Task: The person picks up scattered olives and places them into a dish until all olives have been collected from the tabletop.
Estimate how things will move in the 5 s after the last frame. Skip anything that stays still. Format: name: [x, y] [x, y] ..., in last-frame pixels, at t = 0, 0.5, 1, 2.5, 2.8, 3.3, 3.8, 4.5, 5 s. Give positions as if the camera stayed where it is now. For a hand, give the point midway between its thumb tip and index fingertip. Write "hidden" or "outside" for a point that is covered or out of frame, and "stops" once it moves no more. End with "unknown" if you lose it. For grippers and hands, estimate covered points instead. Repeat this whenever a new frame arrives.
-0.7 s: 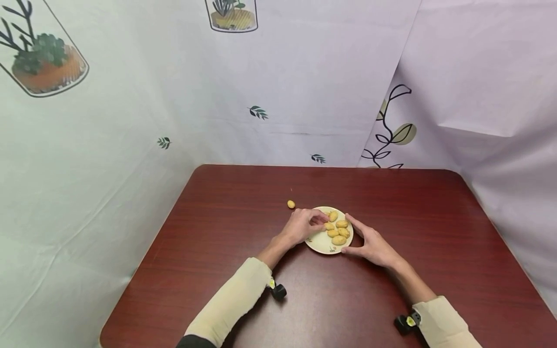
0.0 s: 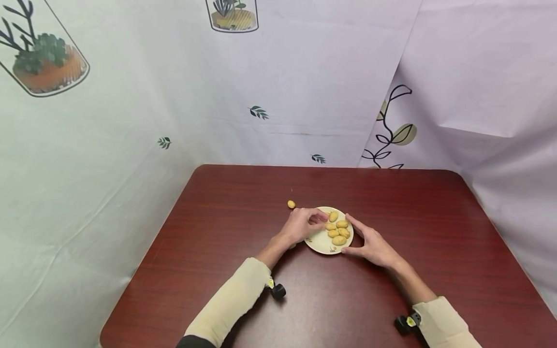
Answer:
yellow olive: hidden [290, 245] [290, 245] [290, 245] [291, 244] [291, 243] [290, 238] [293, 228] [301, 223]
left hand: [325, 225] [315, 219] [300, 220] [289, 247] [289, 247] [290, 245] [287, 239] [290, 229] [300, 224]

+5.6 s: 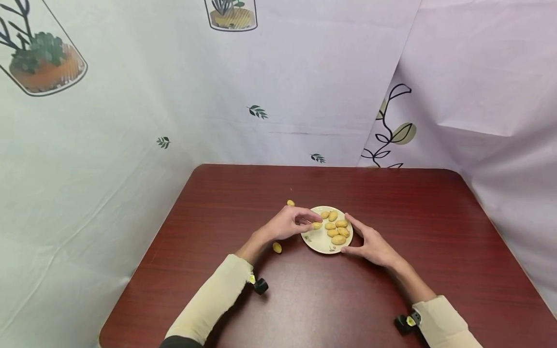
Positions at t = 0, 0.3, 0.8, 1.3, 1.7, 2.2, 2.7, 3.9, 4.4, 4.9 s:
yellow olive: [316, 225] [323, 229] [328, 238] [328, 243] stops
left hand: [315, 226] [321, 231] [327, 240] [327, 244] [327, 244] [326, 242] [319, 231] [277, 241] [276, 249] [276, 251]

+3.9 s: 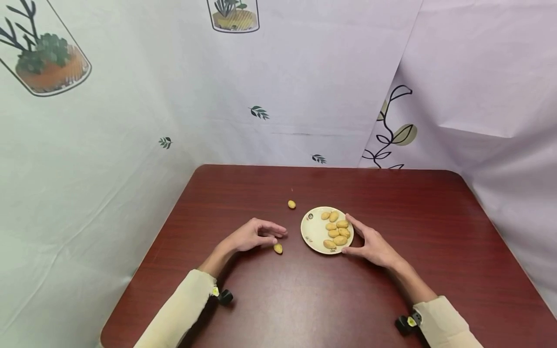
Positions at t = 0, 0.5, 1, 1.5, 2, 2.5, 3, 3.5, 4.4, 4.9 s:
yellow olive: [278, 248] [278, 248] [279, 248] [280, 247] [280, 242] [284, 232] [291, 223] [303, 218] [319, 226] [324, 231]
left hand: [278, 241] [277, 249] [277, 251] [277, 250] [278, 245] [281, 234] [288, 225] [301, 220] [319, 227] [322, 231]

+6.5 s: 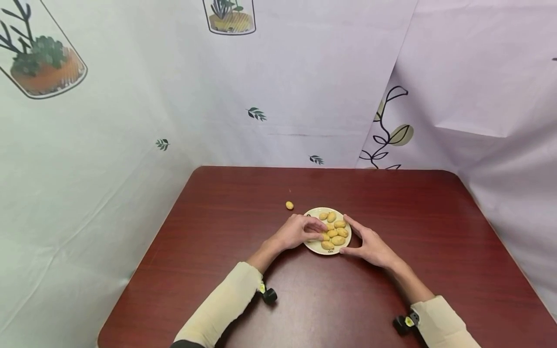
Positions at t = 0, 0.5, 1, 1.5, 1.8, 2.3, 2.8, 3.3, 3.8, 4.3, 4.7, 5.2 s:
left hand: [324, 237] [321, 227] [313, 216] [302, 206] [297, 202] [290, 200] [288, 202] [288, 202] [290, 205] [289, 205] [290, 206] [296, 207]

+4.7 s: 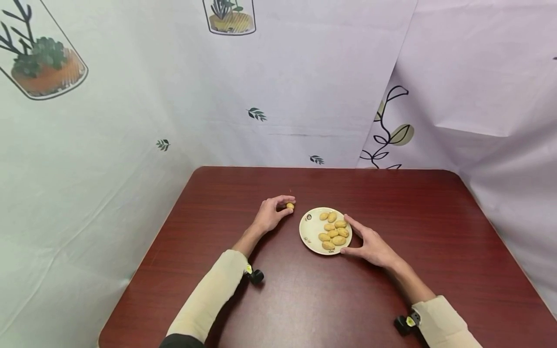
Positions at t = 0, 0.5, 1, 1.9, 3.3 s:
yellow olive: [290, 206] [295, 206] [302, 208] [313, 218] [321, 229]
left hand: [291, 206] [296, 207] [303, 210] [314, 221] [323, 231]

